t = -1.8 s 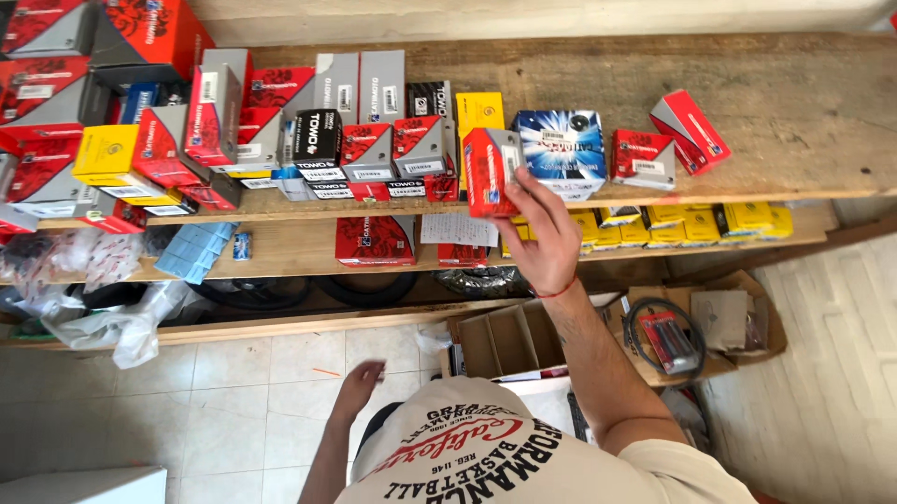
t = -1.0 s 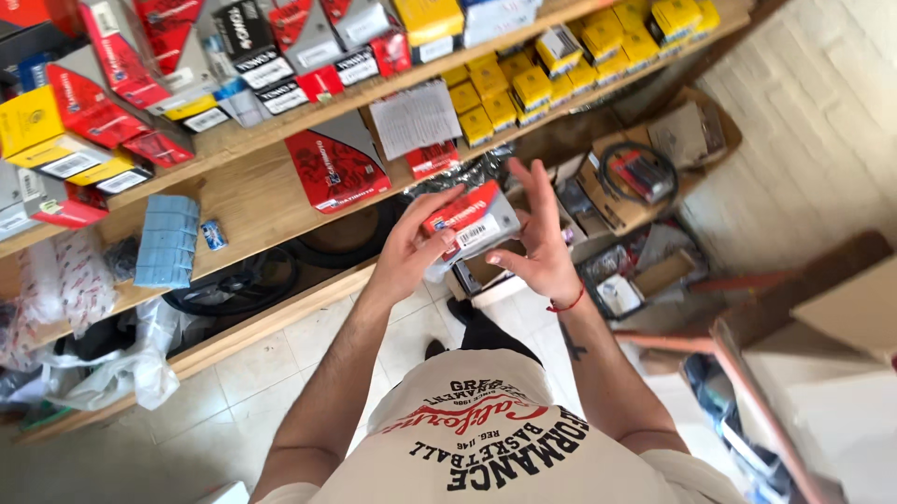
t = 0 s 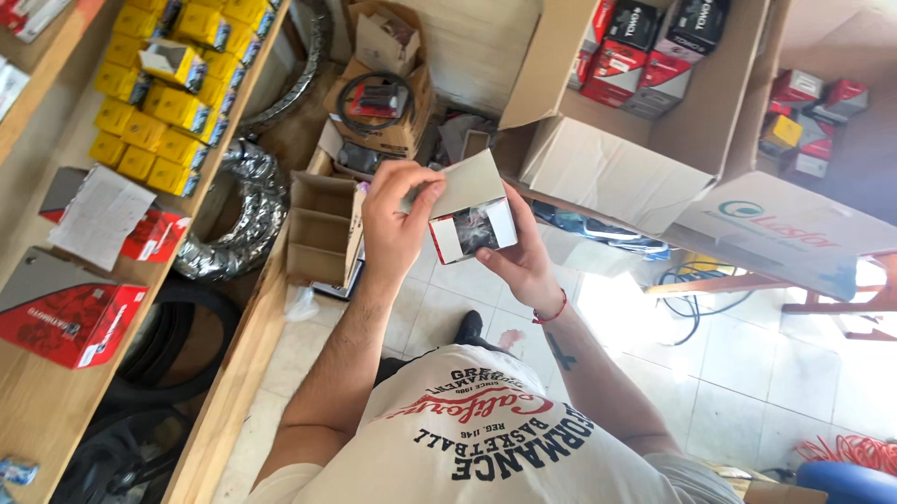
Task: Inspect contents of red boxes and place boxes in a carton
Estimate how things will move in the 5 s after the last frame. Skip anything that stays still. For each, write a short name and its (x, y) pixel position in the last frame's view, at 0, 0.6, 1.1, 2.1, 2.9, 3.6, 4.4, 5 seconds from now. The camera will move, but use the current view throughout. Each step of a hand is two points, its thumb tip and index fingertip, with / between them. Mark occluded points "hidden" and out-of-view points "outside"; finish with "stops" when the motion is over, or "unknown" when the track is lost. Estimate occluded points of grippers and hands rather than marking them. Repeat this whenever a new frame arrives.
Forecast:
small red and grey Catimoto box: (472, 224) (601, 169) (641, 101) (702, 31) (692, 36) (681, 38) (693, 35) (687, 41)
clear plastic bag of parts: (475, 228) (604, 173) (637, 105) (693, 35) (685, 22) (681, 29) (695, 29) (687, 39)
left hand: (437, 177)/(432, 175) (595, 180)/(592, 119) (605, 79)/(626, 55) outside/(699, 2) (674, 35)/outside (694, 26)/outside (683, 5)/(687, 6) (678, 25)/(687, 9)
right hand: (478, 252)/(502, 186) (605, 184)/(653, 134) (672, 127)/(680, 95) (699, 63)/(720, 29) (692, 55)/(719, 23) (675, 58)/(694, 39) (700, 40)/(710, 35) (700, 42)/(703, 40)

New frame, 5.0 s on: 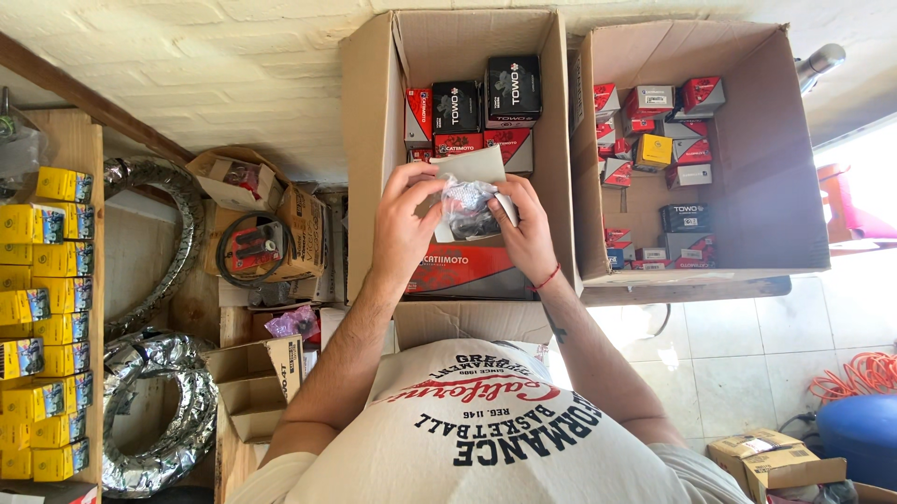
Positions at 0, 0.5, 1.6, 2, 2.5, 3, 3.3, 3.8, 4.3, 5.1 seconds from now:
clear plastic bag of parts: (469, 206) (472, 205) (490, 209) (489, 206) (487, 201) (483, 198) (473, 199) (466, 200) (463, 201) (462, 210)
small black turn signal light: hidden hidden (428, 172) (429, 174) (438, 180) (436, 183) (443, 184) (449, 192) (453, 192) hidden
left hand: (452, 200)/(450, 187) (461, 205)/(454, 191) (402, 176)/(412, 155) (411, 183)/(415, 159) (424, 188)/(425, 165) (422, 186)/(420, 168) (437, 190)/(433, 169) (457, 199)/(449, 184) (479, 218)/(463, 172) (456, 195)/(467, 166)
right hand: (487, 199)/(491, 191) (494, 195)/(494, 190) (513, 197)/(506, 197) (512, 194)/(504, 195) (511, 192)/(508, 188) (507, 192)/(509, 189) (494, 194)/(496, 190) (481, 200)/(489, 180) (475, 207)/(480, 189) (495, 202)/(482, 170)

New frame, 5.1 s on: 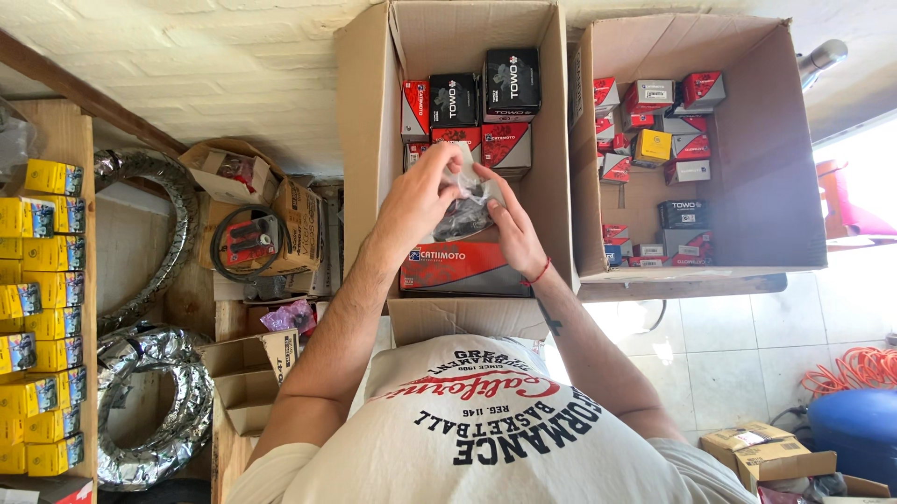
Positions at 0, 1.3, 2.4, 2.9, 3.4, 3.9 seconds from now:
small red and grey Catimoto box: (464, 207) (484, 174) (479, 185) (475, 181) (474, 176) (485, 177)
clear plastic bag of parts: (462, 204) (481, 184) (477, 197) hidden hidden hidden
left hand: (456, 189)/(467, 160) (423, 165)/(442, 152) (454, 187)/(460, 158) (462, 197)/(478, 184) (468, 196)/(483, 183) (474, 201)/(478, 170)
right hand: (495, 197)/(483, 164) (521, 176)/(524, 143) (496, 185)/(501, 156) (517, 166)/(496, 148) (500, 181)/(497, 147) (499, 176)/(497, 158)

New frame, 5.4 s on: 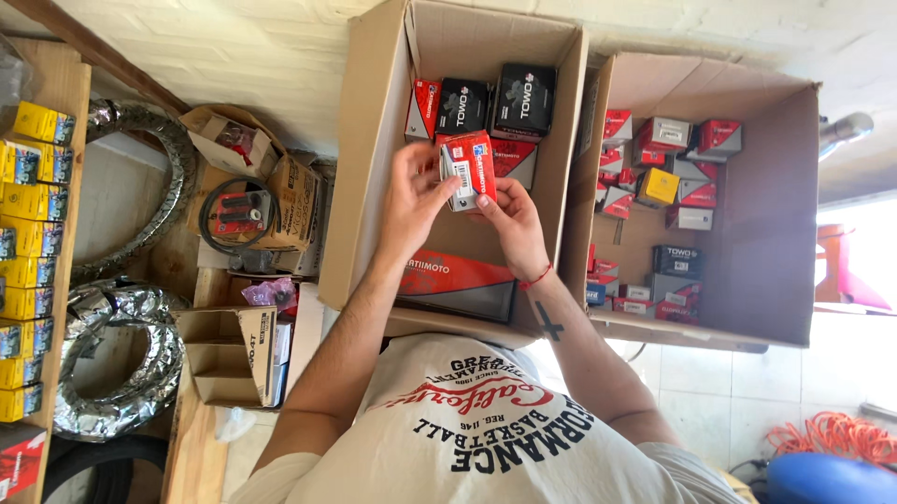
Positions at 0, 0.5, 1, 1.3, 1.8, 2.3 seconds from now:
small red and grey Catimoto box: (467, 169) (396, 120) (404, 67) (394, 83) (392, 136) (392, 138)
left hand: (461, 182)/(426, 133) (423, 163)/(414, 168) (370, 152)/(358, 131) stops
right hand: (478, 196)/(479, 181) (443, 183)/(454, 160) (448, 131)/(456, 127) (430, 143)/(440, 142) (411, 183)/(426, 189) (414, 195)/(414, 205)

